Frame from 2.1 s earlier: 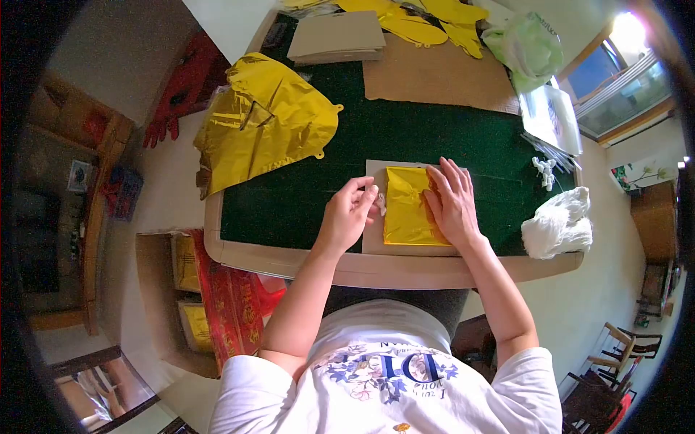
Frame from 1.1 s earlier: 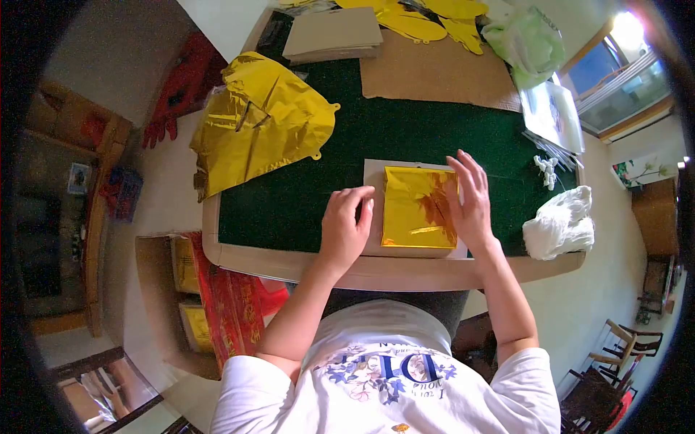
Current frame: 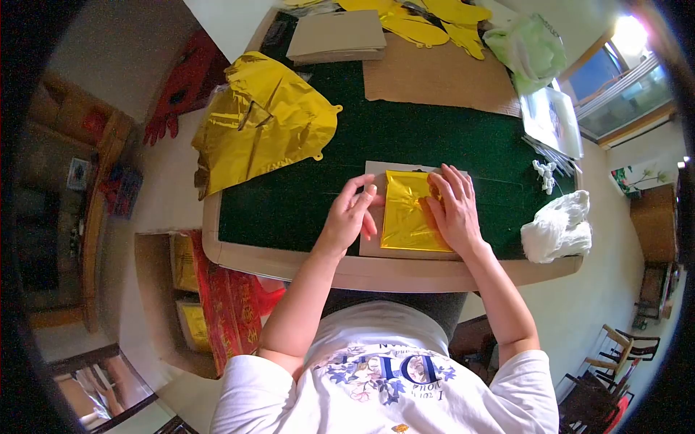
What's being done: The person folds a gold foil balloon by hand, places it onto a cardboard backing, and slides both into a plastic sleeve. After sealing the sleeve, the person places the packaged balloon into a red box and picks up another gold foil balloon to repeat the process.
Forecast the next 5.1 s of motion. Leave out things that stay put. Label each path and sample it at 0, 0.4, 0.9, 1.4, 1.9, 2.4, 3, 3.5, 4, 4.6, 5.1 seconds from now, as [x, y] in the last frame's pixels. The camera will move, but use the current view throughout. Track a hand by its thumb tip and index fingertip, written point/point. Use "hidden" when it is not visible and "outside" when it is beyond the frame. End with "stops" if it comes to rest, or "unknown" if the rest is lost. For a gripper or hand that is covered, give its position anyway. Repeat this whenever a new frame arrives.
clear plastic sleeve: [549, 122] [549, 122] [549, 122] [549, 122] [549, 122] [549, 122] [549, 122] [548, 117] [548, 116] [477, 100] [399, 111]
left hand: [371, 186]/[373, 178] [375, 185]/[383, 183] [376, 206]/[377, 193] [376, 189]/[371, 174] [376, 186]/[371, 163] [378, 192]/[380, 168] [382, 221]/[386, 191] [354, 205]/[358, 189] [355, 186]/[360, 177] [362, 154]/[369, 141] [397, 147]/[405, 133]
right hand: [431, 199]/[435, 176] [430, 198]/[436, 175] [424, 202]/[426, 171] [395, 218]/[392, 184] [393, 221]/[394, 181] unknown

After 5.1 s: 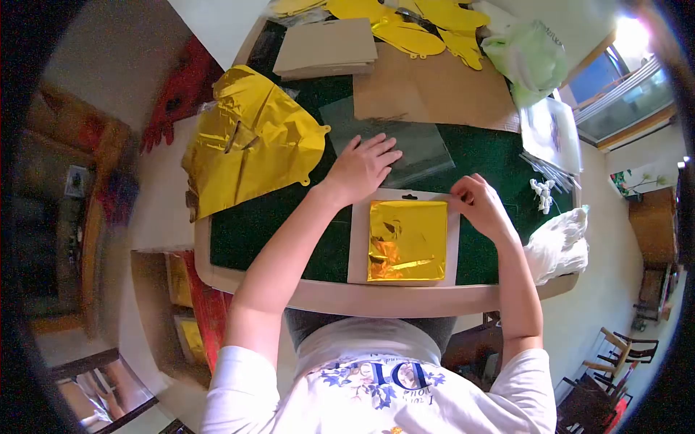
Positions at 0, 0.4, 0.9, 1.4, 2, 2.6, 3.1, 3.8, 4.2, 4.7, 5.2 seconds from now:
folded gold foil balloon: [407, 241] [407, 242] [408, 242] [408, 244] [406, 245] [401, 246] [399, 244] [397, 244] [391, 242] [397, 241] [397, 240]
clear plastic sleeve: [388, 136] [382, 132] [386, 144] [389, 144] [393, 153] [406, 155] [408, 155] [405, 156] [395, 154] stops
left hand: [387, 171]/[395, 154] [370, 162]/[381, 148] [383, 180]/[383, 163] [396, 170]/[397, 160] [401, 172]/[399, 168] [410, 184]/[406, 178] [410, 186]/[406, 181] [364, 180]/[363, 175] [346, 185]/[346, 183] [339, 191]/[338, 187] [348, 184]/[346, 177]
right hand: [451, 200]/[456, 192] [457, 205]/[461, 199] [461, 213]/[466, 196] [461, 217]/[468, 204] [461, 216]/[467, 206] [455, 218]/[461, 214] [455, 216]/[461, 216] [451, 199]/[453, 193] [444, 199]/[444, 195] [449, 197]/[448, 191] [445, 192]/[446, 186]

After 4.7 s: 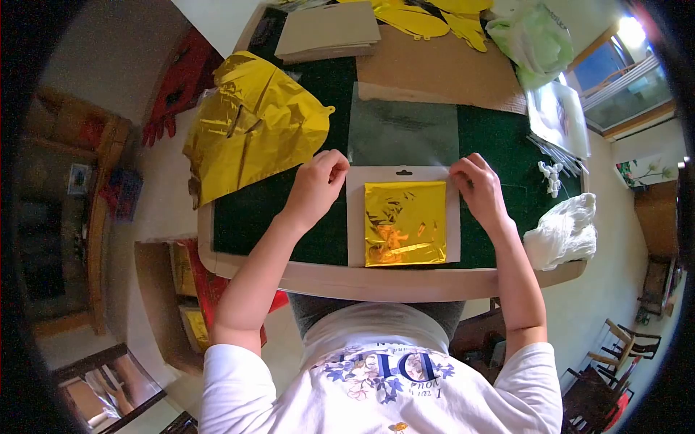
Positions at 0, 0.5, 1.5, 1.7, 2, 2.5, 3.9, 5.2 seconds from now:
folded gold foil balloon: [405, 222] [406, 222] [411, 226] [411, 226] [411, 226] [411, 226] [415, 226] [400, 186]
cardboard backing card: [403, 217] [403, 215] [410, 219] [410, 219] [410, 219] [410, 219] [414, 217] [398, 182]
clear plastic sleeve: [404, 129] [404, 127] [407, 141] [411, 147] [412, 160] [414, 184] [415, 206] [399, 184]
left hand: [345, 172]/[343, 167] [354, 165]/[352, 157] [357, 188]/[354, 186] [358, 195]/[356, 193] [359, 207]/[357, 205] [359, 234]/[361, 229] [362, 228]/[358, 237] [414, 277]/[416, 257]
right hand: [457, 177]/[456, 171] [453, 172]/[454, 166] [464, 185]/[465, 179] [467, 197]/[468, 190] [467, 211]/[468, 204] [468, 234]/[468, 228] [468, 235]/[468, 232] [416, 224]/[415, 215]

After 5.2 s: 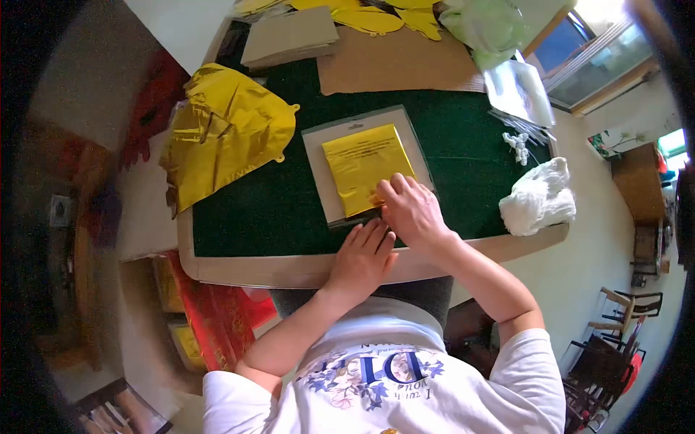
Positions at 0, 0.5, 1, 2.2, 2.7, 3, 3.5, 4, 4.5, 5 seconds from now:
thin clear straw: hidden hidden [413, 158] [420, 188] [420, 182] [414, 169] hidden hidden hidden hidden
left hand: [394, 257]/[393, 235] [387, 258]/[382, 236] [384, 254]/[385, 233] [412, 247]/[417, 217] [418, 247]/[416, 218] [419, 247]/[415, 219] [416, 247]/[415, 219] [423, 214]/[422, 206] [419, 208]/[417, 208] [395, 199]/[388, 200]
right hand: [387, 202]/[385, 193] [373, 203]/[373, 190] [428, 176]/[431, 169] [434, 215]/[440, 210] [437, 220]/[443, 204] [430, 197]/[438, 198] [434, 192]/[444, 190] [432, 193]/[432, 200] stops

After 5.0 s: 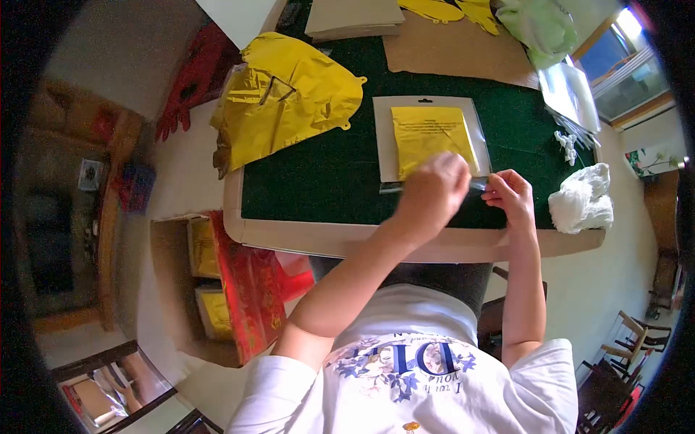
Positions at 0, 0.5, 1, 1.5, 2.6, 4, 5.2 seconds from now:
folded gold foil balloon: [432, 141] [436, 135] [434, 135] [435, 136] [430, 127] [333, 156] [223, 319]
cardboard backing card: [430, 138] [433, 133] [433, 131] [432, 132] [426, 127] [350, 140] [221, 318]
clear plastic sleeve: [432, 143] [433, 138] [433, 138] [434, 133] [426, 124] [334, 148] [220, 318]
thin adhesive liner strip: [476, 182] [186, 107] hidden hidden hidden hidden hidden
left hand: [464, 176]/[457, 175] [173, 150]/[169, 140] [300, 170]/[298, 157] [394, 194]/[398, 174] [392, 163]/[390, 156] [265, 183]/[261, 162] [223, 301]/[226, 291]
right hand: [492, 174]/[491, 180] [491, 171]/[491, 178] [496, 182]/[490, 170] [492, 178]/[492, 173] [483, 153]/[485, 148] [492, 151]/[491, 145] [495, 151]/[492, 144]

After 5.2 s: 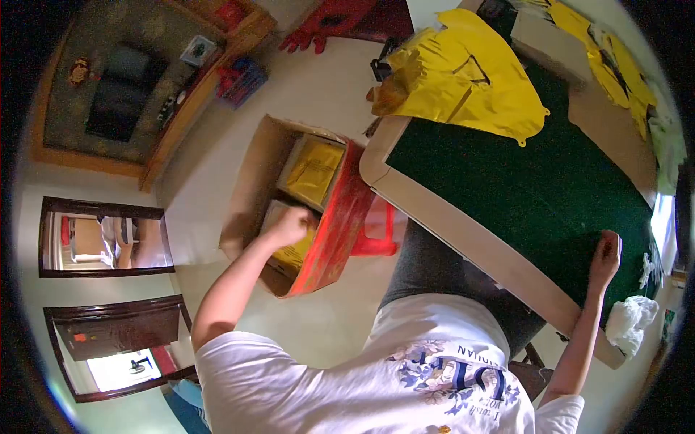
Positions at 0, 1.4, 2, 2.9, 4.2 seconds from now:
folded gold foil balloon: [291, 245] [303, 232] [303, 232] [303, 232] hidden
clear plastic sleeve: [288, 242] [301, 228] [301, 228] [301, 228] hidden
gold foil letter A balloon: [465, 78] [468, 73] [315, 36] [591, 184] [595, 212]
left hand: [305, 229]/[313, 221] [514, 109]/[502, 97] [245, 16]/[253, 12] [562, 246]/[567, 232] [521, 34]/[512, 31]
right hand: [604, 240]/[605, 233] [540, 141]/[535, 121] [533, 145]/[528, 123] [630, 216]/[616, 193] [637, 225]/[651, 216]

